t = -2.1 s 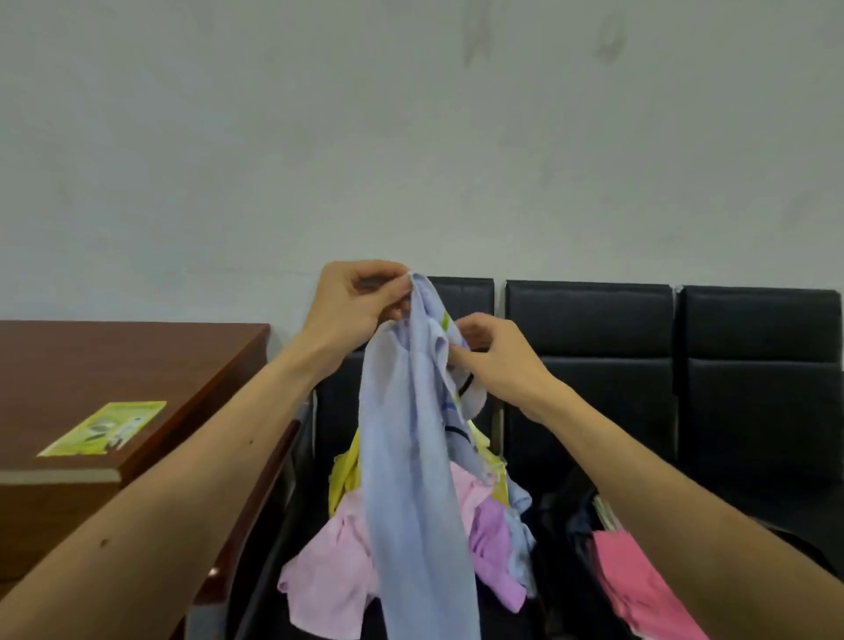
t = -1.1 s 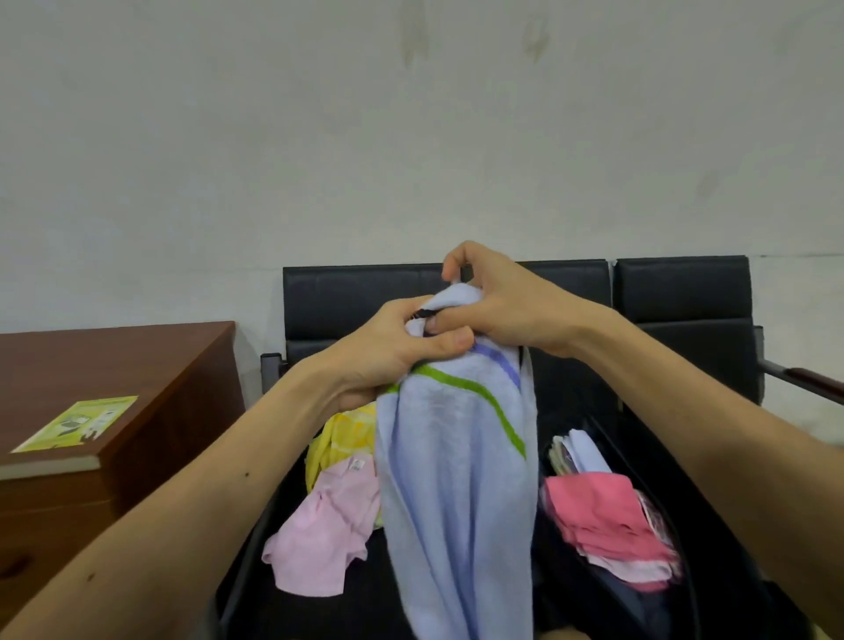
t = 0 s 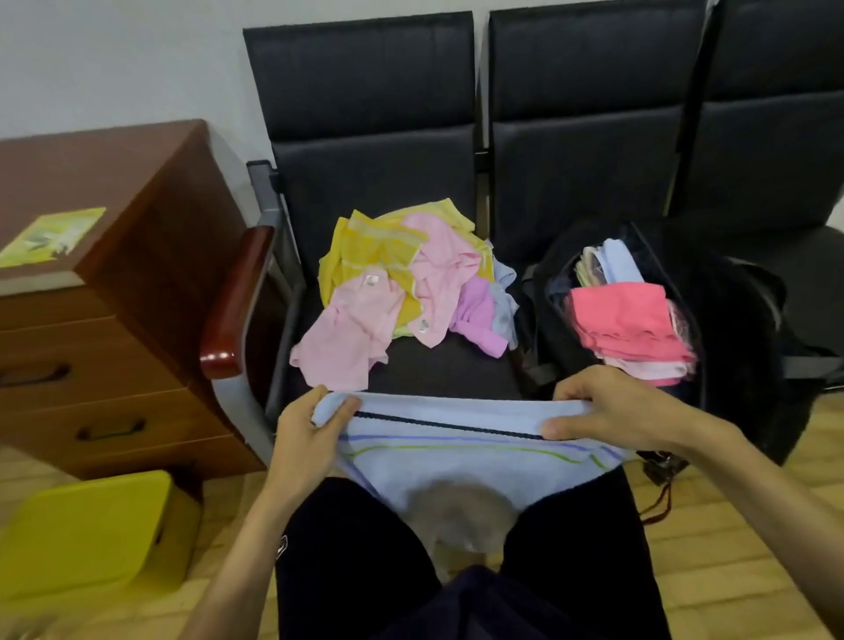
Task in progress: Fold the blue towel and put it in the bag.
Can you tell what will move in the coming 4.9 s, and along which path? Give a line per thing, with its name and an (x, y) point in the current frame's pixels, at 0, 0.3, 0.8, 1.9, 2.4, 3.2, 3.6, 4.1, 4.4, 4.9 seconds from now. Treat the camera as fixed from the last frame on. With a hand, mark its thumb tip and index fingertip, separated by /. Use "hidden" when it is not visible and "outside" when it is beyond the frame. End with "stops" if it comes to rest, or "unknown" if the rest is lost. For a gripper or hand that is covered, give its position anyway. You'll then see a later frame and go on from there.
light blue striped towel: (462, 455) (467, 430) (443, 422) (444, 435) (458, 408) (456, 366) (423, 379) (460, 385) (483, 363) (478, 388)
left hand: (352, 396)/(336, 424) (352, 391)/(343, 408) (362, 386)/(374, 401) (447, 397)/(459, 383) (410, 376)/(428, 372) (409, 294)/(423, 309) (402, 286)/(420, 294) (370, 321)/(388, 332) (387, 329)/(445, 340) (456, 401)/(461, 388)
right hand: (542, 433)/(585, 427) (541, 364)/(595, 378) (501, 376)/(510, 401) (470, 382)/(449, 392) (528, 334)/(530, 344) (497, 324)/(469, 317) (445, 418)/(442, 441) (477, 342)/(452, 353) (499, 289)/(471, 296) (500, 309)/(474, 322)

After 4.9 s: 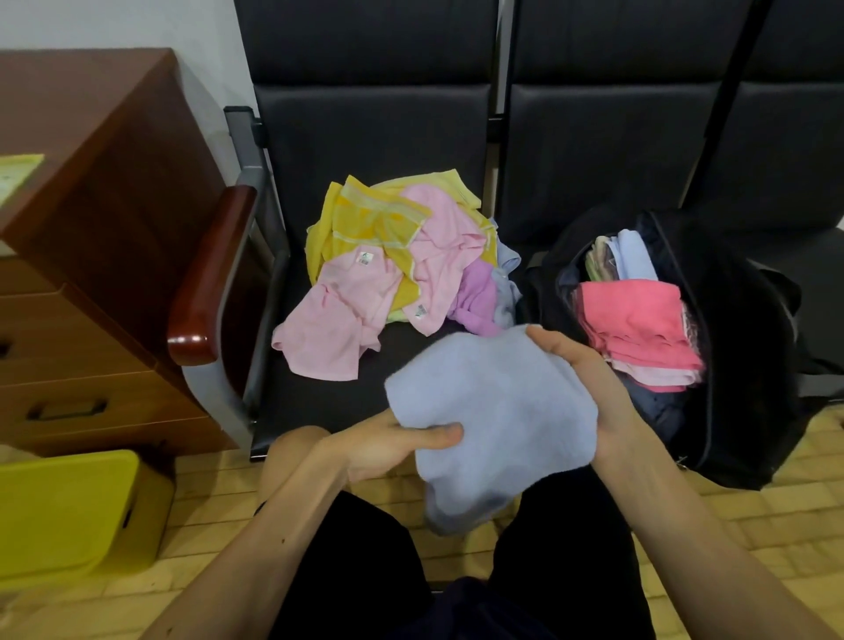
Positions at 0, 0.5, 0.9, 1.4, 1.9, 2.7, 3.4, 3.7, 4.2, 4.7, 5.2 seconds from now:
light blue striped towel: (494, 416) (440, 425) (427, 401) (443, 399) (433, 375) (443, 391) (463, 368) (434, 392) (499, 439) (468, 459) (480, 348)
left hand: (469, 431)/(467, 402) (426, 355)/(447, 350) (431, 387)/(437, 348) (396, 306)/(393, 296) (401, 285)/(388, 250) (400, 351)/(393, 355) (412, 293)/(431, 295) (435, 253)/(443, 263) (349, 307)/(428, 321) (435, 408)/(437, 419) (435, 304)/(438, 300)
right hand: (530, 327)/(499, 342) (482, 416)/(466, 400) (457, 443)/(444, 437) (511, 302)/(497, 300) (500, 300)/(519, 254) (509, 322)/(517, 333) (567, 290)/(528, 300) (481, 442)/(458, 405) (540, 343)/(499, 365) (484, 430)/(487, 434) (560, 321)/(545, 325)

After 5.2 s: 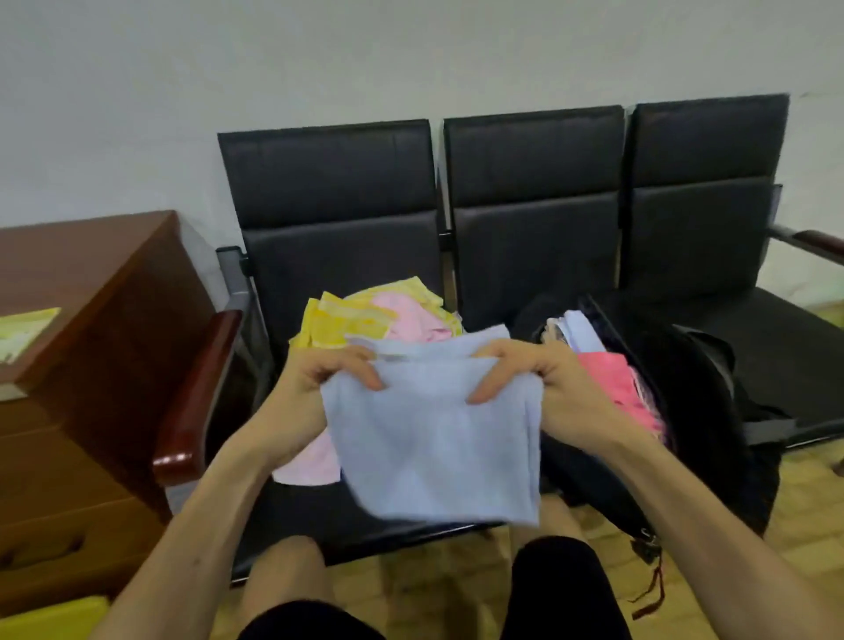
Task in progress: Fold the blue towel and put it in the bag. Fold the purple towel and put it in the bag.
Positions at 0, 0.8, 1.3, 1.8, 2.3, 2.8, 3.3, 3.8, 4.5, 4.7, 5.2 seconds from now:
light blue striped towel: (438, 429) (477, 520) (597, 480) (632, 404) (652, 390) (652, 386) (666, 388) stops
purple towel: (450, 373) (450, 373) (450, 373) (450, 373) (450, 373) (450, 373) (450, 373) (450, 373) (442, 391) (438, 385) (363, 315)
right hand: (485, 397)/(467, 402) (532, 458)/(514, 452) (620, 433)/(617, 430) (657, 374)/(651, 379) (727, 331)/(740, 333) (675, 390)/(666, 373) (627, 361)/(625, 347) (463, 421)/(463, 401) (434, 424)/(455, 436) (432, 401)/(449, 412) (381, 340)/(402, 268)

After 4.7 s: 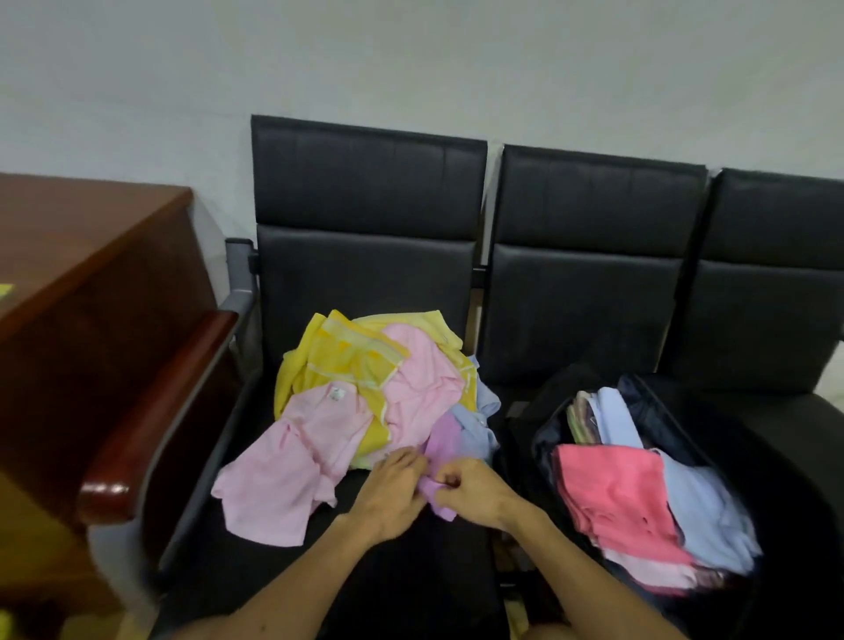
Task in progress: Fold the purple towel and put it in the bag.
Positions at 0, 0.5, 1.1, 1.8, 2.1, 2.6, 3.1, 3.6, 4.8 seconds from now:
purple towel: (442, 462) (366, 378) (363, 244) outside outside outside outside outside outside
left hand: (425, 488)/(426, 471) (331, 245)/(357, 263) unknown
right hand: (430, 488)/(449, 510) (379, 452)/(429, 335) (308, 160)/(328, 165) (585, 625)/(594, 578) outside/(546, 634) outside (533, 630)/outside (428, 629)/outside outside/(456, 550)

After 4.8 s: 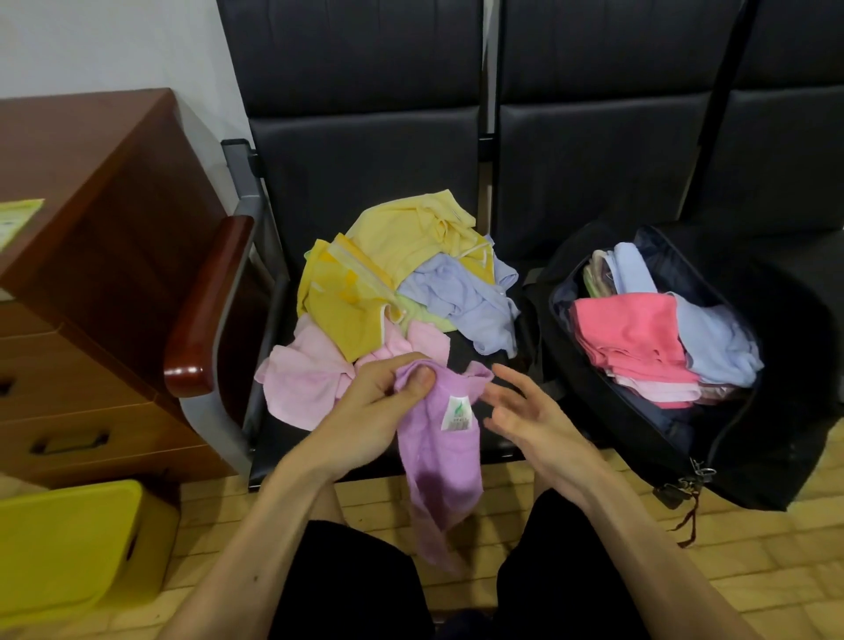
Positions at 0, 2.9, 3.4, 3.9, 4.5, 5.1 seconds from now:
purple towel: (442, 442) (443, 480) (478, 116) (471, 232) (476, 352) (477, 331)
left hand: (435, 366)/(454, 387) (393, 423)/(393, 434) (404, 201)/(402, 142) (371, 137)/(412, 89) (390, 177)/(421, 167) (412, 221)/(464, 209)
right hand: (480, 412)/(485, 370) (465, 462)/(462, 460) (522, 167)/(527, 146) (570, 111)/(567, 30) (585, 173)/(578, 157) (605, 221)/(584, 205)

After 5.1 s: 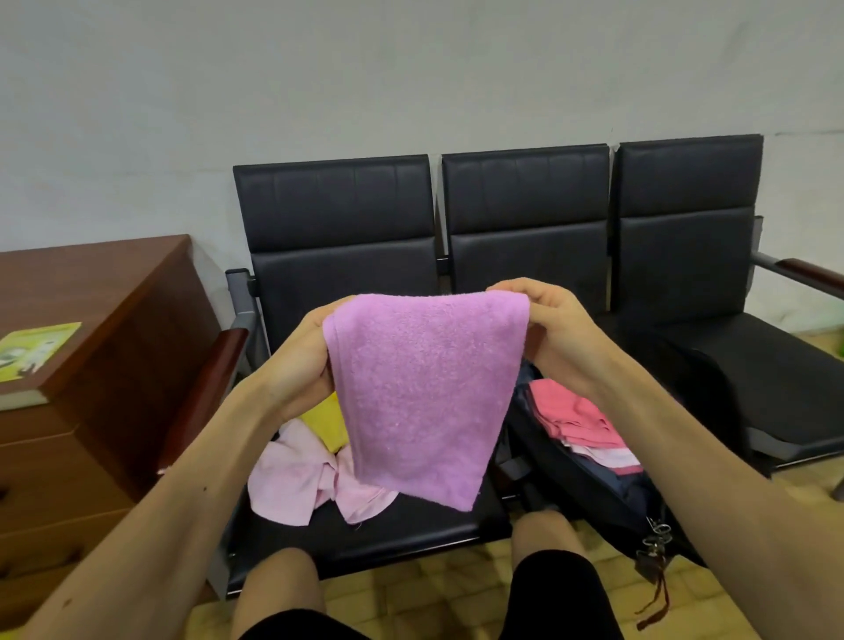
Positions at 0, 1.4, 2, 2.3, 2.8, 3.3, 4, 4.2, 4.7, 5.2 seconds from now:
purple towel: (422, 389) (429, 473) (407, 455) (416, 458) (418, 464) (418, 467) (436, 467) (463, 491) (572, 463) (584, 409)
left hand: (374, 319)/(404, 309) (402, 464)/(416, 453) (372, 439)/(363, 408) (390, 431)/(359, 395) (390, 441)/(385, 403) (391, 454)/(382, 441) (418, 398)/(428, 400) (405, 425)/(418, 435) (548, 450)/(548, 443) (570, 413)/(558, 395)
right hand: (496, 312)/(479, 303) (485, 377)/(456, 390) (447, 421)/(445, 410) (446, 419)/(467, 393) (440, 429)/(445, 394) (453, 443)/(461, 444) (467, 473)/(451, 467) (499, 453)/(478, 453) (595, 433)/(592, 429) (606, 398)/(614, 397)

